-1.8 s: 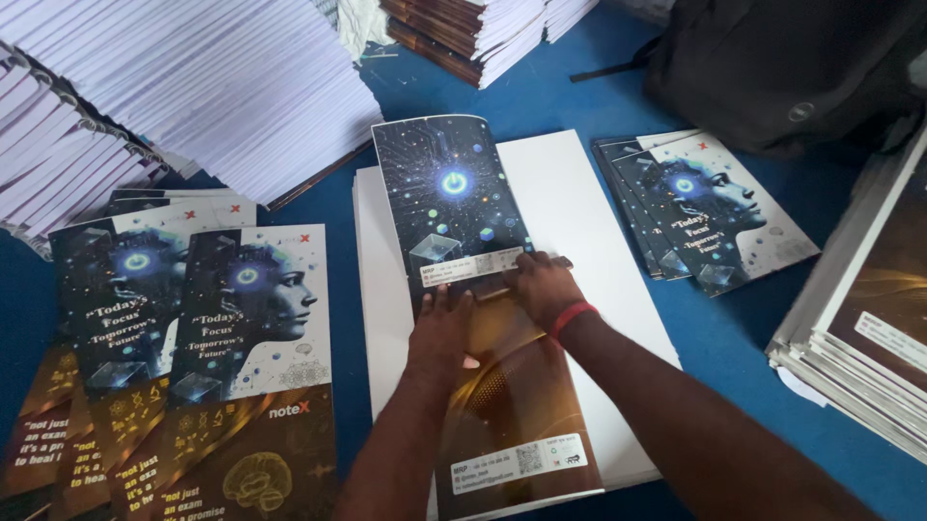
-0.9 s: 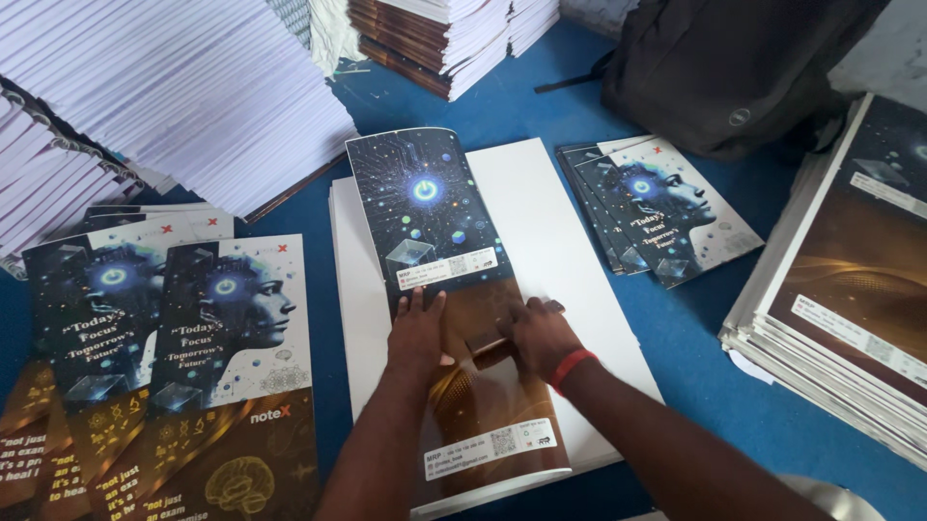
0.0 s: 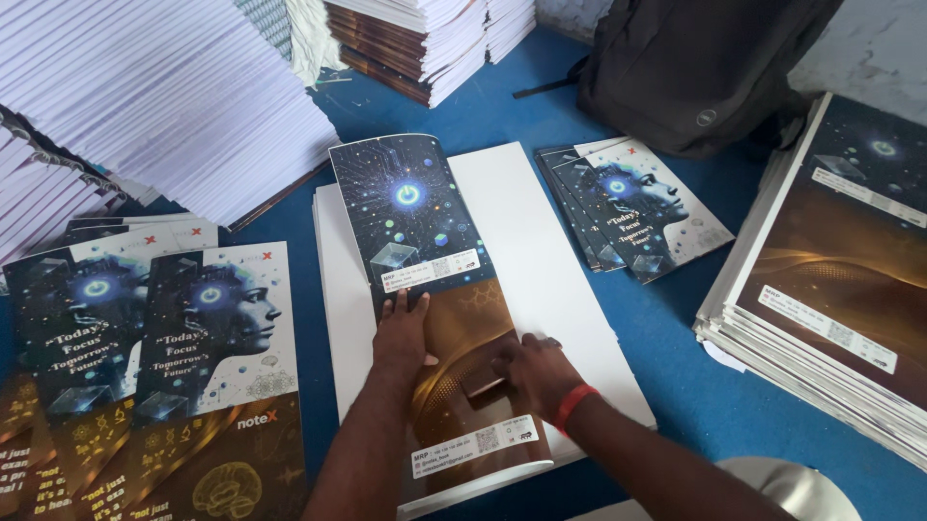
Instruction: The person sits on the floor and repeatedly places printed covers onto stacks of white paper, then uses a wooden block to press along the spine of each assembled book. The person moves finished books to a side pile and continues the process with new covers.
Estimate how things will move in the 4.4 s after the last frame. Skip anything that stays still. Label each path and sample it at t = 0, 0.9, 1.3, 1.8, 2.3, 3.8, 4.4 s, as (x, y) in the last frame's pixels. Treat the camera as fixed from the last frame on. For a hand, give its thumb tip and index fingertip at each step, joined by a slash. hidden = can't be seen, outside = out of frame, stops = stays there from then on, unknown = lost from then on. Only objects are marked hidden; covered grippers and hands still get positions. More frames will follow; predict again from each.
brown wooden block: (495, 385) (509, 437) (512, 450) (513, 461) (531, 416) (487, 294) (477, 274)
right hand: (515, 380)/(501, 371) (530, 447)/(518, 434) (533, 441)/(514, 449) (543, 458)/(537, 458) (540, 454)/(534, 432) (468, 346)/(476, 293) (464, 328)/(467, 277)

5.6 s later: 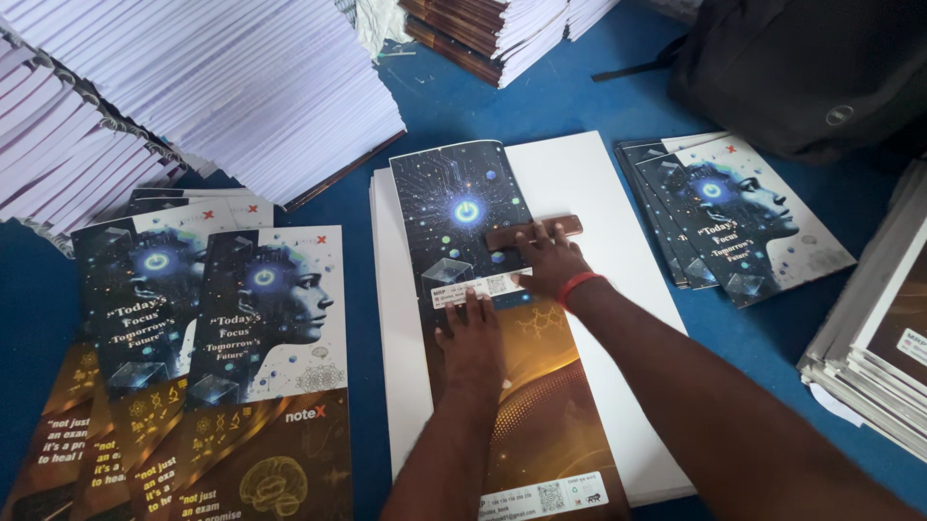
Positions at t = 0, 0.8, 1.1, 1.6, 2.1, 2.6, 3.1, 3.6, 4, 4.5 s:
printed blue and brown book cover: (500, 326) (502, 325) (500, 322) (500, 322) (501, 322) (502, 322) (494, 316) (499, 323) (507, 331) (519, 344)
brown wooden block: (532, 232) (530, 207) (526, 194) (525, 183) (524, 176) (533, 167) (562, 184) (570, 248) (620, 296) (687, 319)
left hand: (503, 373)/(483, 297) (501, 362)/(484, 291) (502, 376)/(483, 299) (497, 354)/(482, 289) (495, 350)/(481, 291) (506, 380)/(482, 299) (504, 377)/(482, 292) (505, 379)/(487, 297) (516, 378)/(507, 334) (597, 396)/(542, 351)
right hand: (513, 280)/(519, 233) (513, 247)/(517, 206) (510, 231)/(515, 191) (505, 219)/(512, 181) (502, 212)/(509, 173) (511, 197)/(522, 161) (544, 213)/(551, 181) (582, 286)/(584, 256) (654, 326)/(642, 320) (716, 354)/(717, 328)

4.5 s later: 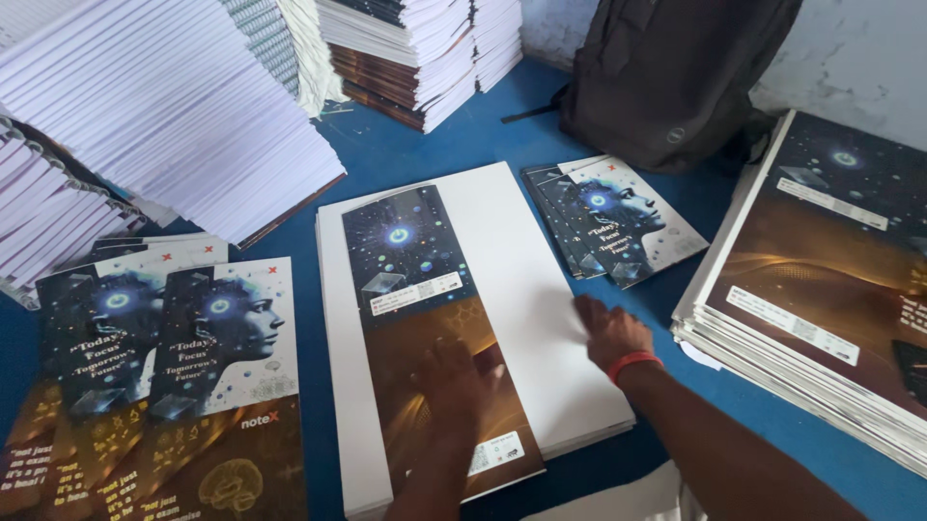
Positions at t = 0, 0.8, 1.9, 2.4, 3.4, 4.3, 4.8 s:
printed blue and brown book cover: (432, 330) (403, 340) (120, 438) (106, 470) (185, 423) stops
brown wooden block: (591, 314) (638, 334) stops
printed book cover with white reverse: (519, 304) (519, 304) (519, 304) (519, 304) (429, 340) (442, 336) (454, 342)
left hand: (502, 371)/(455, 339) (470, 371)/(464, 355) (93, 465)/(62, 458) outside (417, 413)/(377, 372) (383, 398)/(346, 379) (386, 393)/(361, 378)
right hand: (598, 329)/(598, 309) (579, 384)/(575, 365) (586, 395)/(580, 384) (589, 392)/(583, 376) (542, 370)/(578, 320) (578, 322)/(599, 303) (620, 302)/(636, 281)

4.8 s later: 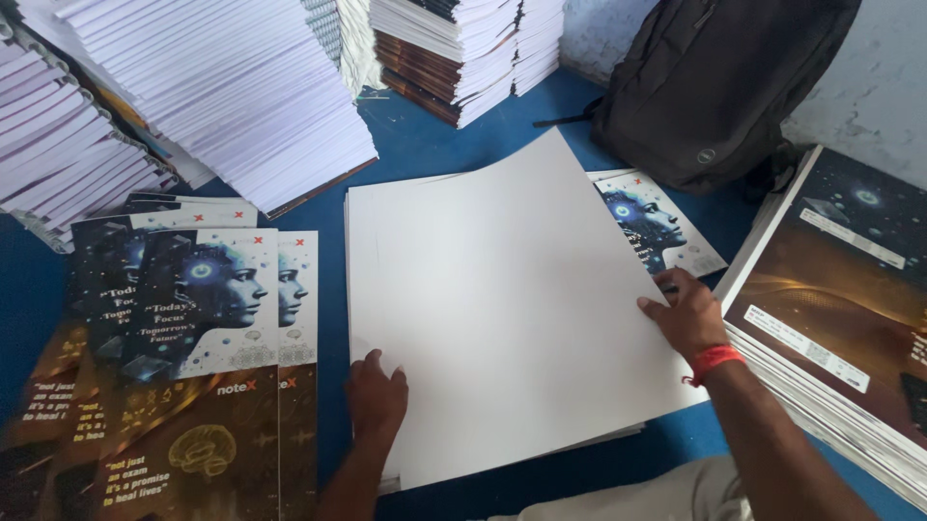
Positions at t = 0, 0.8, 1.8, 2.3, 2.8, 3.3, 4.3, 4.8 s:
printed book cover with white reverse: (500, 318) (466, 314) (446, 301) (443, 297) (442, 304) stops
left hand: (401, 371)/(375, 355) (400, 357)/(382, 350) (416, 325)/(416, 335) (414, 329)/(408, 337) (395, 332)/(378, 325) (388, 329)/(369, 323) (393, 336)/(380, 323) (449, 329)/(418, 303)
right hand: (643, 302)/(658, 283) (507, 303)/(485, 290) (434, 379)/(414, 366) (440, 307)/(441, 238) (428, 326)/(434, 262) (417, 328)/(428, 264) (417, 331)/(429, 270) (416, 320)/(427, 273)

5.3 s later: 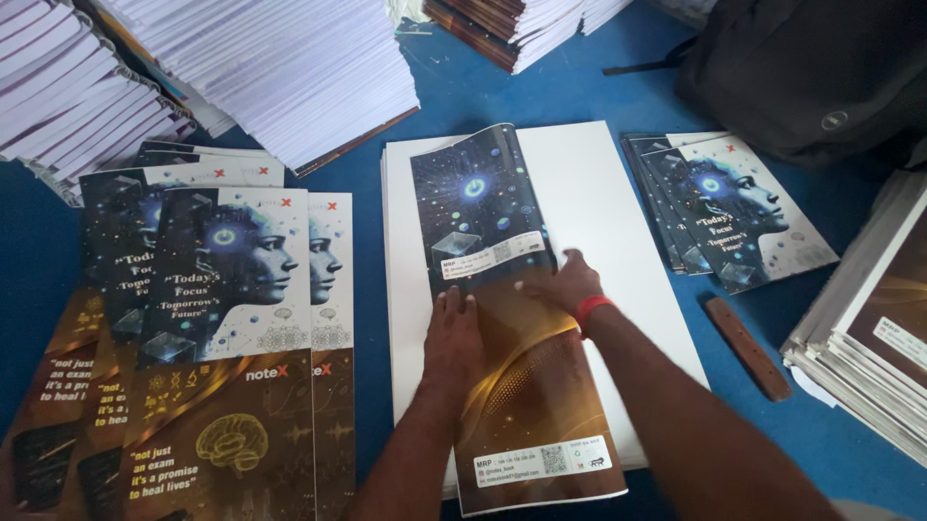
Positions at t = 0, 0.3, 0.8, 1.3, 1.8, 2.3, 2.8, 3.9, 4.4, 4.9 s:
brown wooden block: (746, 347) (746, 347) (746, 347) (746, 347) (727, 311) (722, 298) (549, 237) (540, 306) (552, 333) (558, 355)
printed book cover with white reverse: (504, 308) (505, 305) (501, 292) stops
left hand: (501, 343)/(466, 295) (525, 339)/(469, 292) (477, 311)/(463, 278) (475, 311)/(460, 280) (477, 310)/(459, 281) (476, 315)/(470, 277) (480, 317)/(473, 275) (487, 309)/(472, 279) stops
right hand: (520, 286)/(570, 246) (520, 295)/(554, 271) (518, 276)/(551, 254) (654, 297)/(654, 279) (723, 320)/(710, 315) (731, 317)/(721, 302) (533, 271)/(517, 245) (546, 319)/(538, 301) (557, 346)/(547, 332) (560, 363)/(550, 346)

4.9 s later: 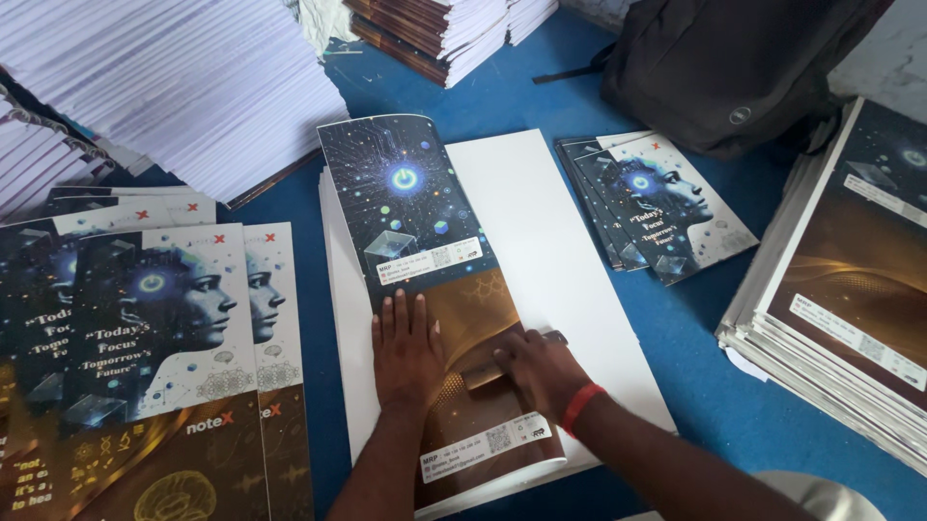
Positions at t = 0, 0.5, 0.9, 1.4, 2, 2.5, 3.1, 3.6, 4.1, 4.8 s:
brown wooden block: (500, 365) (512, 398) (520, 415) (533, 445) (535, 518) (530, 383) (516, 341) (492, 283) (482, 261) (471, 228)
right hand: (509, 371)/(499, 355) (523, 401)/(514, 391) (526, 419)/(522, 410) (543, 447)/(537, 441) (549, 500)/(549, 490) (536, 432)/(518, 391) (506, 414)/(502, 350) (483, 344)/(478, 288) (472, 316)/(468, 264) (459, 280)/(457, 231)

